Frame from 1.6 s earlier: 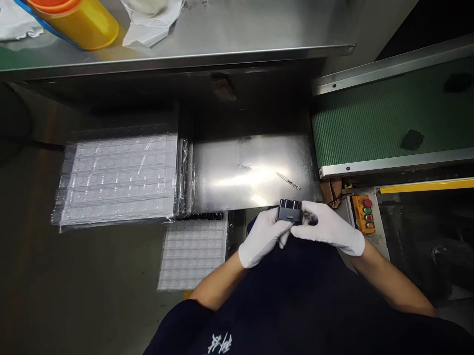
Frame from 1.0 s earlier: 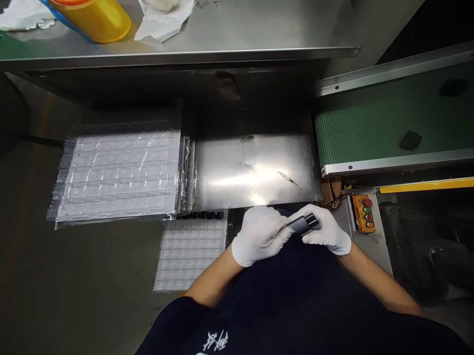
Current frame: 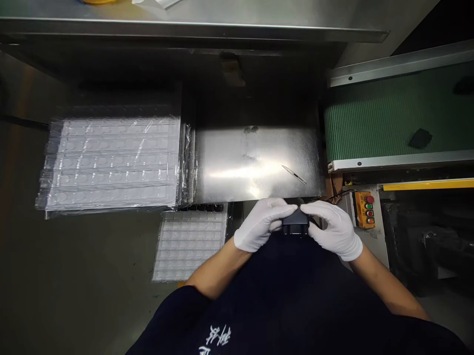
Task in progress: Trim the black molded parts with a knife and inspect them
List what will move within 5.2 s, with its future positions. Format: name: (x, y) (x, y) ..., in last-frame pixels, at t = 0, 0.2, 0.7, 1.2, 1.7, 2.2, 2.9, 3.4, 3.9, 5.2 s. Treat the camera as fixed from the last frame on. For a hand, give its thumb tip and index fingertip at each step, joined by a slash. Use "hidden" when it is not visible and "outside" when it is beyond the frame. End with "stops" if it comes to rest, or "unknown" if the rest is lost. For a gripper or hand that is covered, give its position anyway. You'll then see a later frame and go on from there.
black molded plastic part: (295, 222) (295, 222) (290, 227) (289, 223) (284, 220) (295, 220) (297, 223) (303, 222) (315, 229) (354, 222)
left hand: (298, 205)/(279, 220) (297, 206)/(277, 221) (299, 214)/(277, 222) (293, 209)/(275, 217) (289, 204)/(271, 215) (299, 206)/(285, 220) (302, 206)/(286, 222) (301, 204)/(289, 228) (312, 211)/(300, 236) (339, 197)/(338, 219)
right hand: (309, 218)/(299, 210) (312, 219)/(298, 210) (298, 225)/(303, 229) (307, 209)/(298, 214) (305, 204)/(295, 210) (300, 206)/(295, 213) (298, 209)/(303, 221) (318, 198)/(317, 219) (324, 218)/(316, 203) (364, 218)/(357, 213)

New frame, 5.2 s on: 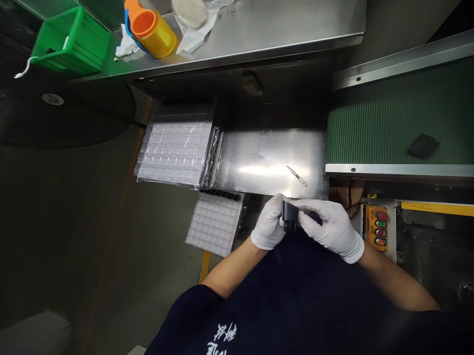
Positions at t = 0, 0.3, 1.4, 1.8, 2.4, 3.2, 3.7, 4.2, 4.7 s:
black molded plastic part: (290, 215) (296, 214) (303, 228) (279, 214) (230, 192) (243, 203) (243, 207) (230, 198) (228, 201)
left hand: (281, 189)/(288, 213) (291, 192)/(283, 217) (300, 208)/(288, 231) (273, 192)/(275, 218) (223, 170)/(229, 194) (226, 199)/(231, 200) (242, 214)/(237, 219) (230, 202)/(231, 213) (229, 206)/(231, 220)
right hand: (297, 212)/(287, 204) (302, 216)/(294, 210) (309, 228)/(300, 224) (285, 213)/(280, 208) (236, 192)/(229, 184) (239, 213)/(237, 197) (229, 221)/(252, 220) (235, 210)/(261, 226) (233, 215)/(247, 223)

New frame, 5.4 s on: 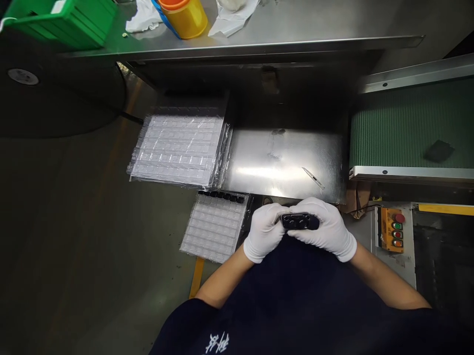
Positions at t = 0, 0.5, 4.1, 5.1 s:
black molded plastic part: (300, 221) (310, 221) hidden hidden
black molded plastic part: (438, 152) (438, 152) (423, 158) (321, 201)
left hand: (297, 221)/(293, 220) (306, 213)/(301, 225) (276, 184)/(272, 192) (341, 206)/(337, 193)
right hand: (288, 232)/(289, 214) (320, 227)/(305, 214) (419, 156)/(427, 141) (346, 213)/(331, 202)

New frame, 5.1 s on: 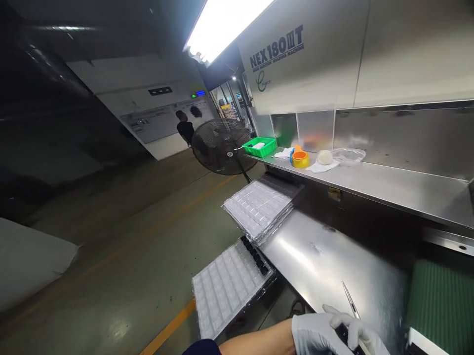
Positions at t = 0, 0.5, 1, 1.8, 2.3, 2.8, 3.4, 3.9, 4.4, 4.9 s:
black molded plastic part: (344, 336) (306, 296) (309, 308) (342, 340) outside outside outside outside outside outside
small trimming knife: (350, 301) (350, 301) (349, 320) outside outside outside outside outside outside outside
left hand: (360, 353)/(361, 334) (309, 292)/(317, 299) (320, 311)/(326, 320) outside outside outside outside outside outside outside

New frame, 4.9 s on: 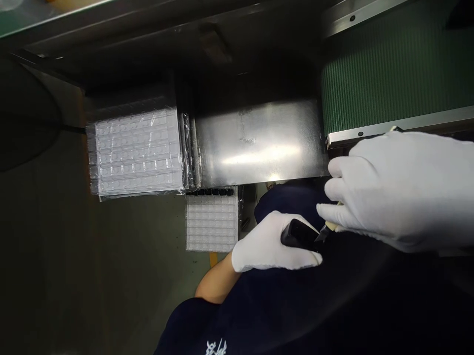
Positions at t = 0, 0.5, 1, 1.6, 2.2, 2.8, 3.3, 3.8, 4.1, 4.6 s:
black molded plastic part: (302, 236) (303, 236) (303, 234) (305, 234) (293, 227) (335, 152) (443, 84) stops
black molded plastic part: (462, 16) (462, 16) (462, 16) (462, 16) (462, 16) (462, 16) (462, 16) (467, 14) (339, 130) (300, 194)
small trimming knife: (330, 227) (325, 226) (309, 215) (313, 215) (308, 213) (353, 142) outside outside (359, 115) (305, 174)
left hand: (323, 264)/(311, 248) (326, 266)/(312, 251) (324, 261)/(316, 249) (327, 260)/(318, 250) (314, 249)/(313, 214) (320, 194)/(307, 168) (328, 190)/(319, 181) (325, 198)/(316, 190) (310, 188)/(292, 169) (301, 194)/(299, 181)
right hand: (329, 219)/(353, 212) (337, 219)/(353, 211) (325, 204)/(335, 203) (330, 212)/(341, 209) (305, 206)/(315, 208) (354, 140)/(355, 146) (463, 49)/(468, 54) outside (338, 129)/(357, 134) (288, 187)/(309, 195)

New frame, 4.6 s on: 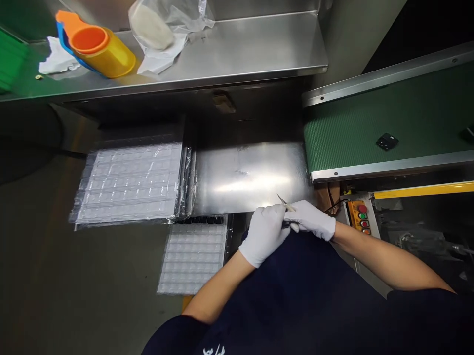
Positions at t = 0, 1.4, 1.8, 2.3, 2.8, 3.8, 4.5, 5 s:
black molded plastic part: (286, 223) (274, 245) (274, 245) (275, 244) (273, 246) hidden (372, 121) (372, 121)
small trimming knife: (289, 206) (292, 232) (292, 232) (299, 218) (283, 211) hidden (282, 185) (288, 187)
left hand: (288, 223)/(286, 212) (291, 259)/(286, 247) (291, 258)/(285, 249) (294, 257)/(288, 247) (291, 261)/(287, 243) (281, 215)/(267, 197) (256, 217)/(257, 212) (238, 216)/(243, 214)
right hand: (276, 217)/(293, 224) (285, 225)/(309, 226) (283, 232)/(308, 228) (291, 219)/(309, 213) (277, 219)/(271, 213) unknown

